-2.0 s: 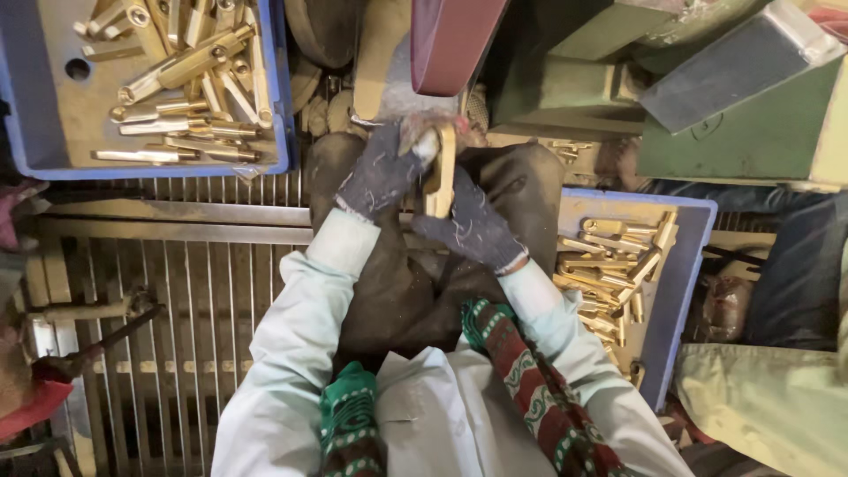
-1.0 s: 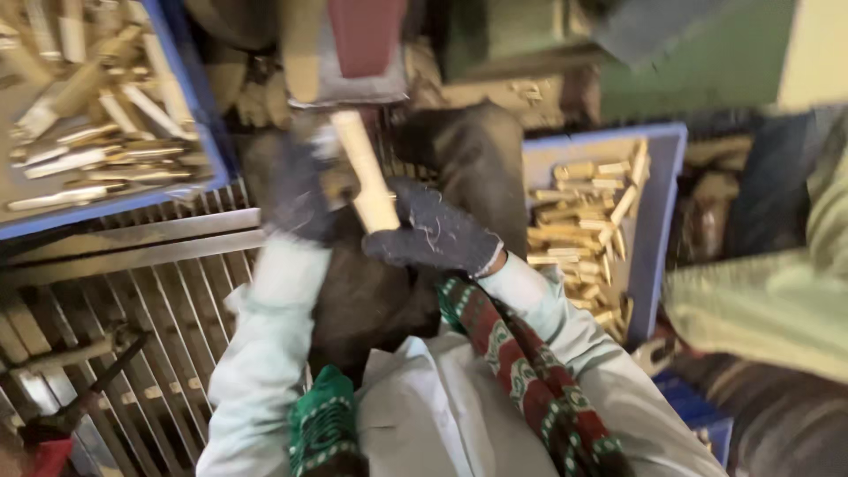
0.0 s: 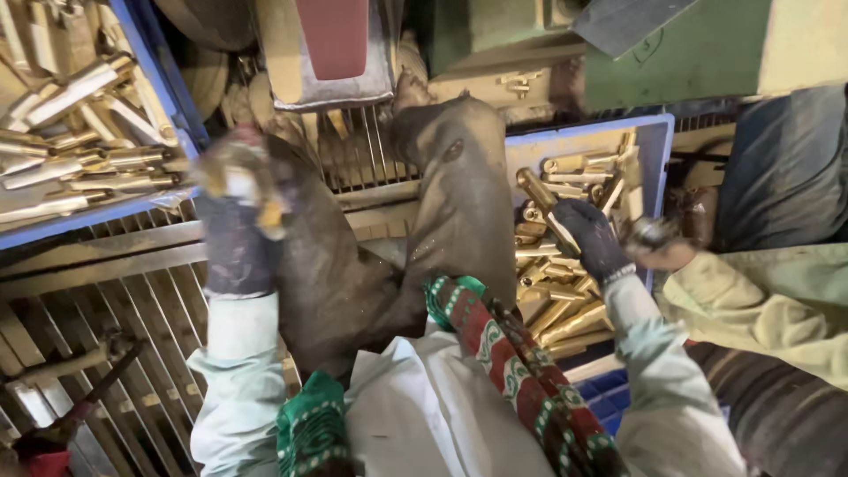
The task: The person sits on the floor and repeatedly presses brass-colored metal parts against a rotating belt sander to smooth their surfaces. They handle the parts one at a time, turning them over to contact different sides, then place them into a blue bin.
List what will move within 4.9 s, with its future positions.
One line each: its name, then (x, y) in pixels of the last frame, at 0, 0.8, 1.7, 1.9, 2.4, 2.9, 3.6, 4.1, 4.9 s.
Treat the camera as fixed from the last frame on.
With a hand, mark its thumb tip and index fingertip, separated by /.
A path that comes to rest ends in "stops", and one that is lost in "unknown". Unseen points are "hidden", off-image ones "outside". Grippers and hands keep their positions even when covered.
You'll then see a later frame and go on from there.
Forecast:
brass bar with eye end: (547, 207) (373, 118) (356, 84) (345, 111) (324, 84) (354, 101) (371, 155) (345, 86) (344, 89)
small worn rag pad: (241, 166) (298, 136) (303, 98) (259, 111) (255, 51) (264, 95) (279, 160) (277, 103) (276, 106)
left hand: (249, 172)/(280, 134) (319, 149)/(321, 123) (320, 98)/(318, 93) (293, 138)/(279, 91) (282, 46)/(275, 22) (285, 53)/(289, 56) (313, 182)/(303, 132) (297, 106)/(288, 105) (299, 93)/(305, 86)
right hand: (560, 213)/(551, 213) (414, 120)/(410, 93) (388, 71)/(394, 55) (385, 139)/(388, 98) (343, 127)/(350, 120) (346, 116)/(352, 101) (406, 181)/(417, 135) (375, 79)/(381, 60) (372, 77)/(384, 51)

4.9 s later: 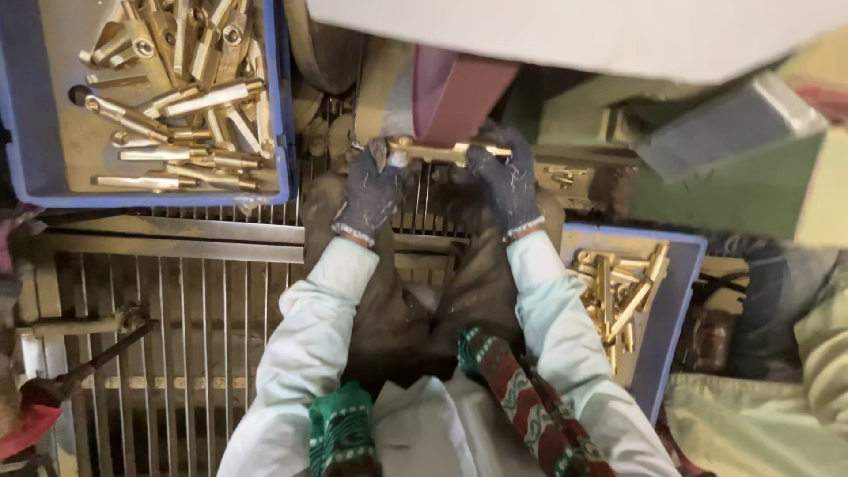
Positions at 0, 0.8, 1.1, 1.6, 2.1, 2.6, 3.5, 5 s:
brass bar with eye end: (445, 152) (483, 154) (473, 154) (451, 140) (441, 146) (464, 262) (437, 197) (445, 191)
small worn rag pad: (383, 152) (422, 145) (415, 144) (393, 137) (382, 144) (423, 229) (415, 161) (419, 169)
left hand: (407, 147)/(411, 141) (441, 157)/(442, 152) (435, 148)/(429, 147) (413, 140)/(407, 144) (404, 147)/(401, 144) (441, 268)/(456, 212) (421, 176)/(420, 161) (417, 167)/(432, 170)
right hand: (474, 150)/(486, 131) (518, 162)/(526, 142) (502, 151)/(506, 138) (484, 141)/(494, 122) (472, 147)/(481, 132) (460, 294)/(477, 239) (426, 228)/(420, 215) (438, 230)/(422, 211)

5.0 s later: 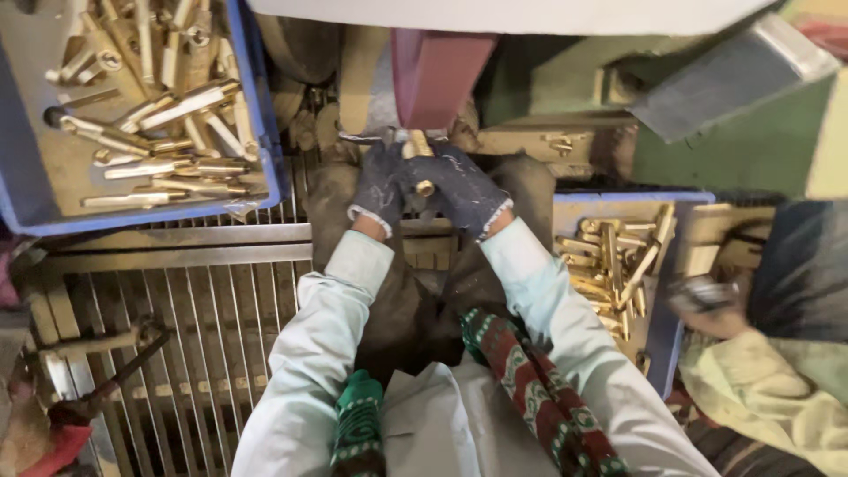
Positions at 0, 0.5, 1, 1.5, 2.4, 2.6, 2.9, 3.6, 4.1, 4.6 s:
brass bar with eye end: (421, 156) (222, 175) (168, 111) stops
brass bar with eye end: hidden hidden hidden (446, 222) (428, 115) (429, 115) (428, 148) (388, 99) (389, 98) (427, 159)
small worn rag pad: (395, 138) (200, 191) (234, 174) (388, 211) (363, 124) (368, 121) (348, 144) (336, 57) (341, 66) (342, 156)
left hand: (391, 135)/(409, 137) (152, 172)/(181, 143) (197, 163)/(214, 144) (380, 224)/(395, 187) (380, 123)/(367, 129) (387, 125)/(370, 130) (373, 161)/(359, 121) (361, 60)/(358, 58) (364, 64)/(352, 62) (369, 178)/(365, 125)
right hand: (416, 199)/(396, 180) (562, 209)/(580, 194) (599, 234)/(607, 240) (478, 257)/(479, 216) (458, 104)/(462, 89) (463, 103)/(471, 87) (460, 171)/(470, 133) (399, 142)/(401, 135) (398, 139)/(404, 125) (471, 178)/(470, 135)

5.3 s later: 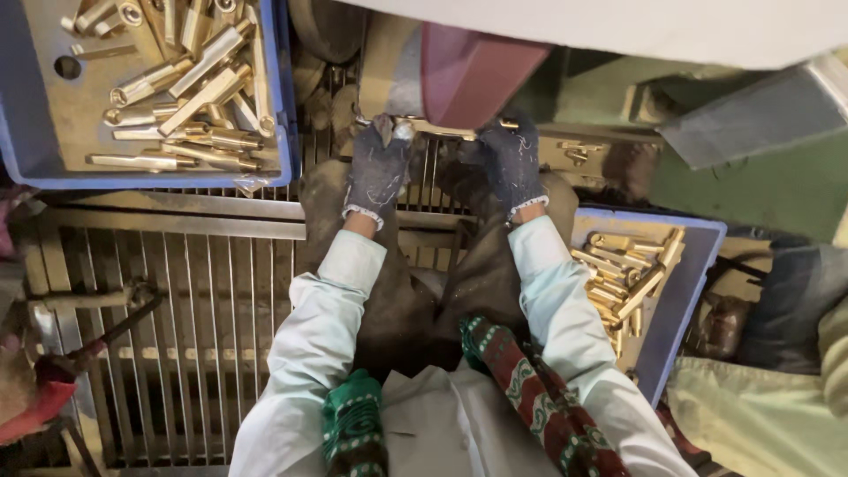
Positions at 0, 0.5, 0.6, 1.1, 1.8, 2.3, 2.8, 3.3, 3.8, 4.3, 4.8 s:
brass bar with eye end: (448, 130) (453, 129) (459, 137) (513, 191) (488, 141) (478, 134) (464, 132) (473, 131) (470, 238) (446, 184) (456, 174)
small worn rag pad: (387, 129) (390, 130) (390, 138) (441, 170) (425, 133) (415, 127) (401, 131) (399, 129) (433, 201) (424, 144) (425, 137)
left hand: (404, 115)/(386, 116) (413, 130)/(412, 123) (415, 135)/(413, 125) (460, 194)/(468, 149) (445, 132)/(441, 132) (437, 127)/(433, 134) (424, 134)/(424, 139) (424, 131)/(420, 118) (452, 227)/(459, 177) (437, 145)/(436, 141) (431, 162)/(437, 144)
right hand: (483, 122)/(489, 108) (486, 128)/(497, 109) (491, 135)/(501, 113) (544, 204)/(557, 158) (517, 141)/(525, 127) (511, 131)/(525, 116) (498, 137)/(516, 114) (501, 139)/(519, 111) (460, 264)/(475, 214) (434, 224)/(429, 199) (453, 200)/(442, 192)

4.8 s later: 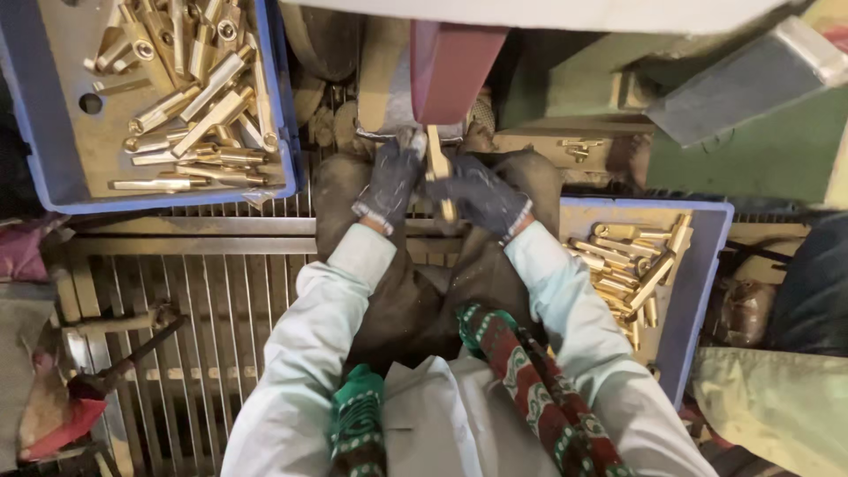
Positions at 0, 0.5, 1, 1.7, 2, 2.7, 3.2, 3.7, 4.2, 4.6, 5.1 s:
brass bar with eye end: (439, 170) (441, 235) (434, 176) (333, 175) (143, 136) (103, 89) stops
brass bar with eye end: hidden hidden hidden hidden hidden (609, 239) (453, 219) (447, 127) (447, 117) (446, 133) (411, 112)
small worn rag pad: (411, 139) (412, 214) (409, 144) (312, 167) (148, 166) (328, 180) (396, 203) (383, 131) (385, 116) (375, 128) (362, 75)
left hand: (419, 163)/(423, 146) (423, 241)/(445, 198) (419, 145)/(430, 149) (287, 147)/(304, 141) (86, 146)/(117, 123) (327, 173)/(339, 153) (417, 230)/(415, 185) (401, 139)/(406, 125) (407, 116)/(408, 120) (402, 139)/(398, 111) (387, 83)/(382, 60)
right hand: (434, 192)/(425, 187) (433, 304)/(421, 255) (407, 217)/(410, 211) (460, 260)/(476, 214) (565, 252)/(582, 229) (607, 237)/(597, 233) (519, 234)/(502, 211) (485, 132)/(482, 115) (476, 111)/(483, 97) (474, 150)/(481, 127) (421, 151)/(425, 141)

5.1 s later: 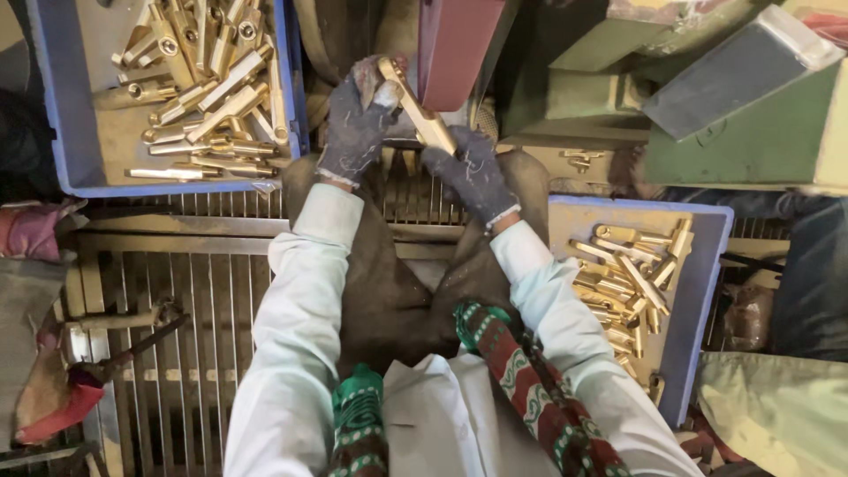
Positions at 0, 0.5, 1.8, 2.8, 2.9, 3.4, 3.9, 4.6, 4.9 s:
brass bar with eye end: (419, 113) (417, 105) (445, 121) (460, 132) (472, 152) (490, 126) (475, 129) (454, 130) (447, 125)
small worn rag pad: (372, 77) (382, 77) (381, 128) (386, 135) (394, 145) (429, 118) (412, 128) (397, 131) (393, 128)
left hand: (396, 83)/(392, 63) (399, 78)/(390, 75) (402, 127)/(401, 131) (409, 143)/(416, 118) (418, 172)/(424, 133) (448, 123)/(451, 118) (431, 129)/(423, 126) (415, 133)/(415, 133) (413, 129)/(409, 128)
right hand: (428, 151)/(432, 142) (426, 134)/(428, 125) (476, 118)/(482, 99) (489, 144)/(507, 110) (497, 171)/(526, 128) (520, 130)/(531, 109) (504, 129)/(520, 109) (479, 137)/(491, 111) (476, 117)/(488, 102)

